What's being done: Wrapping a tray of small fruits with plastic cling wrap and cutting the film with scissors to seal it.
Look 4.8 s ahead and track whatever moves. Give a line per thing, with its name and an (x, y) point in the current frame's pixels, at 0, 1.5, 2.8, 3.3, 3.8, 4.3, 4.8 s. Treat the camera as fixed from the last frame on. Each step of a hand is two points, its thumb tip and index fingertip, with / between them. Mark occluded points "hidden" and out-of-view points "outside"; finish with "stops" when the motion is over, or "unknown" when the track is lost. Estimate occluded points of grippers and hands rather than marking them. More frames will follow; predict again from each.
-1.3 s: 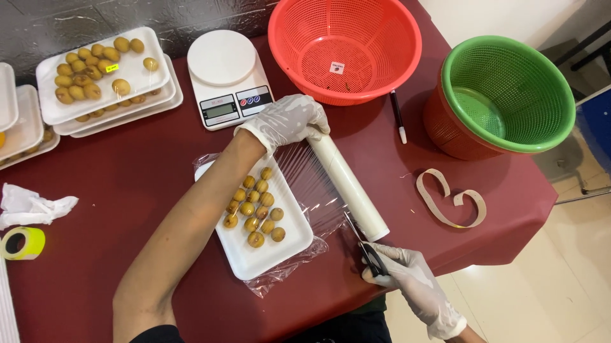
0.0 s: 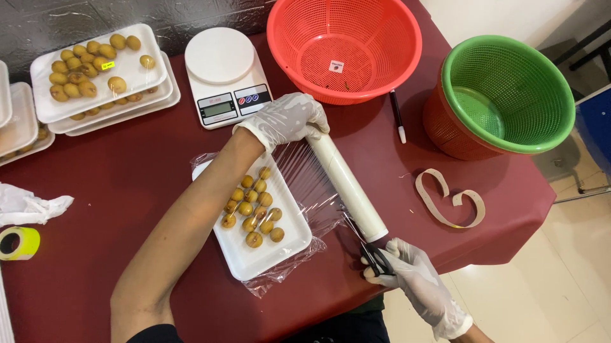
black-handled scissors: (366, 247) (369, 254) (362, 239) (379, 221) (354, 241) (358, 237) (358, 233)
right hand: (375, 251)/(387, 260) (383, 256)/(402, 271) (369, 243)/(372, 247) (386, 240)/(398, 202) (372, 249)/(352, 234) (371, 247)/(363, 242) (376, 241)/(365, 239)

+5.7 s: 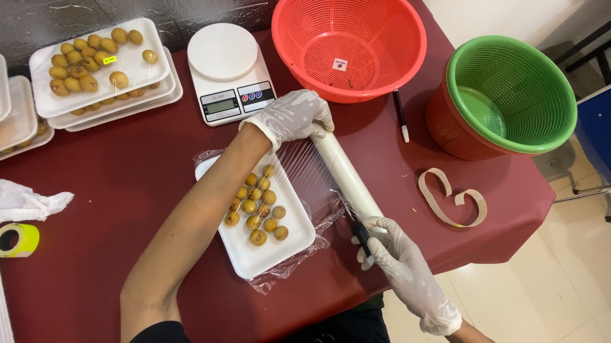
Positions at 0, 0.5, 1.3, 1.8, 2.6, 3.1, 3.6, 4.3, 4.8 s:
black-handled scissors: (357, 226) (360, 226) (365, 222) (357, 211) (359, 217) (355, 204) (356, 207) (361, 216) (358, 211)
right hand: (371, 240)/(363, 227) (371, 236)/(367, 233) (375, 225)/(362, 215) (360, 217)/(350, 204) (368, 219)/(354, 209) (361, 203)/(350, 204) (363, 204)/(350, 204) (373, 217)/(357, 219) (373, 234)/(353, 202)

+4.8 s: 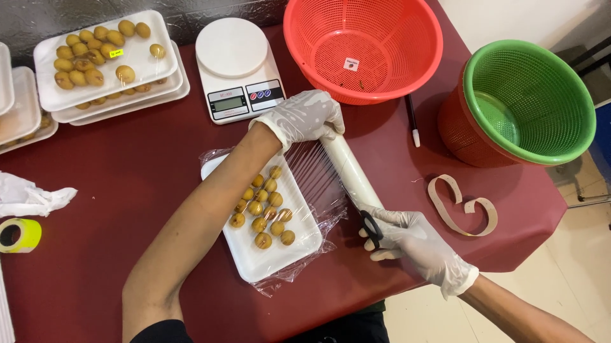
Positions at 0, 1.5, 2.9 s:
black-handled scissors: (364, 217) (353, 198) (345, 182)
left hand: (329, 136)/(339, 134) (336, 138)/(340, 132) (335, 118)/(348, 123)
right hand: (379, 242)/(358, 207) (349, 205)/(350, 190) (343, 185)/(343, 174)

